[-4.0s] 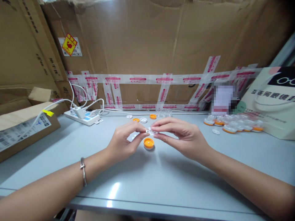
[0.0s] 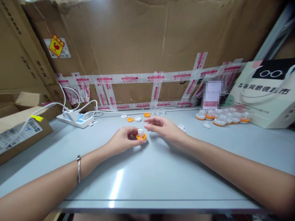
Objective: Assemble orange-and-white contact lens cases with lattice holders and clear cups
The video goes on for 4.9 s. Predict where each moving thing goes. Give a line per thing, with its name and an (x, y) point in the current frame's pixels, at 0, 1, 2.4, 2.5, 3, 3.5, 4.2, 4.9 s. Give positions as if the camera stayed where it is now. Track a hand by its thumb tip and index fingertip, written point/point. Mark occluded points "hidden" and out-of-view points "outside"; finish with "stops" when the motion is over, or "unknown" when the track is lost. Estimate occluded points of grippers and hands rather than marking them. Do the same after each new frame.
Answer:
orange-and-white case cap: (142, 138) (140, 131) (147, 126) (147, 126) (146, 127) (146, 129) (140, 133) (144, 133)
white lattice lens holder: (141, 132) (140, 126) (145, 116) (144, 118) (142, 122) (139, 125) (139, 124) (139, 126)
clear plastic cup: hidden hidden (140, 107) (141, 111) (140, 120) (137, 124) stops
left hand: (144, 141)/(144, 138) (142, 136)/(140, 130) (137, 99)/(141, 97) (138, 107)/(141, 103) (140, 121)/(144, 114) (143, 125)/(137, 125) (136, 120)/(146, 117) (145, 123)/(135, 125)
right hand: (144, 128)/(143, 124) (142, 133)/(138, 128) (149, 123)/(143, 123) (149, 123)/(143, 122) (144, 129)/(139, 123) (141, 134)/(138, 124) (144, 132)/(137, 133) (141, 133)/(135, 128)

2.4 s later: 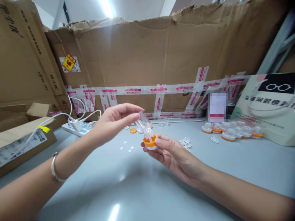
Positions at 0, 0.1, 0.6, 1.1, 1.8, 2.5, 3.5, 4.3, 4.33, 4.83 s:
orange-and-white case cap: (150, 142) (150, 143) (149, 143) (149, 145) (143, 151) (147, 149) (145, 146) (147, 149) (147, 149) (145, 147)
white lattice lens holder: (148, 132) (147, 133) (145, 138) (142, 141) (142, 140) (142, 141) (145, 138) (142, 142) (142, 143) (145, 139)
clear plastic cup: (143, 122) (144, 127) (143, 136) (140, 140) (142, 139) (141, 139) (145, 136) (141, 141) (141, 141) (145, 137)
left hand: (140, 115)/(144, 112) (141, 124)/(144, 118) (143, 138)/(147, 130) (146, 142)/(140, 140) (138, 136)/(149, 133) (148, 139)/(138, 139) (138, 131)/(147, 129) (148, 146)/(144, 141) (149, 146)/(143, 141) (144, 135)/(145, 134)
right hand: (153, 140)/(146, 138) (153, 140)/(146, 138) (147, 146)/(142, 138) (144, 151)/(141, 139) (147, 149)/(140, 149) (144, 150)/(137, 143) (147, 145)/(140, 144) (142, 155)/(137, 145) (142, 155)/(137, 145) (144, 148)/(137, 142)

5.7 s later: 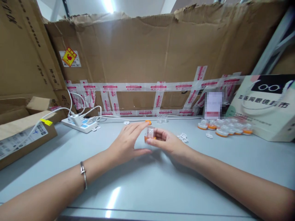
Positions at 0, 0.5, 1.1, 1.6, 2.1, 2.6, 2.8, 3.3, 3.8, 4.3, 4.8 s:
orange-and-white case cap: (150, 140) (203, 125) (202, 132) (208, 131) hidden hidden hidden hidden hidden hidden hidden
white lattice lens holder: (150, 133) (204, 120) (202, 127) hidden hidden hidden hidden hidden hidden hidden hidden
clear plastic cup: (150, 131) (204, 120) (202, 126) hidden hidden hidden hidden hidden hidden hidden hidden
white spindle disc: (98, 127) (98, 127) (98, 127) (98, 127) (98, 127) (98, 127) (98, 127) (97, 128) (121, 137) (148, 147) (148, 147)
white lattice flap: (209, 136) (209, 136) (198, 135) (191, 136) stops
left hand: (150, 150)/(151, 125) (146, 143)/(149, 130) (146, 149)/(150, 141) (139, 136)/(143, 131) (102, 125)/(104, 124) (92, 128)/(94, 129) (91, 128)/(93, 130) (91, 129)/(93, 131) (141, 142)/(144, 147) (136, 129)/(137, 128) (135, 127)/(133, 127)
right hand: (146, 139)/(146, 135) (198, 126)/(201, 122) (202, 133)/(201, 130) (211, 132)/(207, 128) (185, 135)/(185, 131) (184, 136)/(184, 132) (183, 135)/(184, 132) (182, 135)/(183, 131) (175, 132)/(176, 129) (169, 134)/(168, 133) (149, 153)/(149, 140)

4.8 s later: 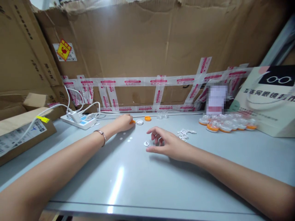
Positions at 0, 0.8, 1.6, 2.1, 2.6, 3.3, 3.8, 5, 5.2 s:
orange round lid: (132, 122) (144, 140) (145, 143) (145, 144) (145, 144) (145, 143) (145, 142) (146, 138) (146, 138)
left hand: (134, 123)/(131, 124) (147, 145)/(148, 139) (119, 126)/(120, 123) (100, 136)/(102, 137) (102, 137)/(103, 140) (102, 141)/(102, 141) (125, 132)/(126, 135) (144, 137)/(146, 138) (143, 137)/(146, 138)
right hand: (147, 150)/(148, 136) (150, 147)/(152, 136) (144, 146)/(143, 142) (144, 147)/(144, 142) (144, 147)/(143, 142) (144, 147)/(143, 142) (144, 145)/(142, 140) (145, 140)/(146, 132) (146, 141)/(147, 132)

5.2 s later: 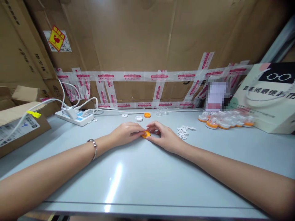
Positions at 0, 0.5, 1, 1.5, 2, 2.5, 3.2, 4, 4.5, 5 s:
white spindle disc: hidden hidden hidden hidden (146, 132) (145, 128) (145, 128) (146, 128) (145, 125) (145, 125)
orange round lid: (146, 134) (147, 134) (147, 134) (146, 134) (146, 133) (145, 128) (146, 128) (146, 128) (145, 125) (145, 125)
small white gear: hidden hidden hidden hidden (123, 129) (132, 127) (145, 125) (144, 128) (143, 125) (143, 125)
small white gear: (128, 138) (128, 138) (128, 138) (128, 138) (128, 138) (128, 138) (128, 138) (128, 138) (130, 137) (136, 132)
left hand: (143, 134)/(146, 134) (144, 136)/(146, 135) (144, 136)/(147, 136) (142, 134)/(145, 134) (123, 129)/(125, 128) (122, 127)/(124, 130) (143, 126)/(144, 130) (128, 131)/(131, 131) (129, 135)/(131, 136) (133, 130)/(133, 136)
right hand: (147, 137)/(147, 129) (148, 137)/(147, 134) (148, 136)/(146, 135) (148, 137)/(146, 137) (146, 135)/(146, 130) (146, 131)/(142, 126) (147, 131)/(143, 128) (146, 133)/(144, 127) (150, 123)/(149, 118) (150, 124)/(148, 122)

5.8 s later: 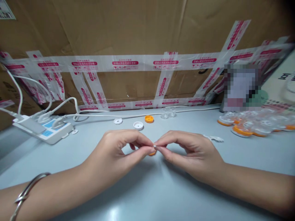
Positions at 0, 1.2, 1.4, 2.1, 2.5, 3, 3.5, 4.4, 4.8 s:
orange round lid: (152, 152) (149, 149) (149, 148) (150, 149) (150, 149) (151, 147) (153, 148) (154, 144) (154, 145)
white round cap: (138, 126) (138, 126) (138, 126) (139, 120) (138, 125) (140, 140) (144, 141) (147, 137) (147, 137)
left hand: (151, 149)/(153, 150) (153, 154)/(150, 147) (153, 155)/(150, 147) (145, 123)/(146, 114) (142, 132)/(141, 125) (142, 144)/(147, 138) (147, 147)/(149, 142) (147, 143)/(152, 135) (147, 142)/(153, 136)
right hand: (160, 146)/(155, 148) (158, 149)/(153, 153) (158, 149)/(154, 153) (155, 162)/(154, 141) (155, 161)/(154, 142) (154, 152)/(154, 137) (156, 153)/(156, 138) (155, 148)/(155, 138) (154, 149)/(155, 138)

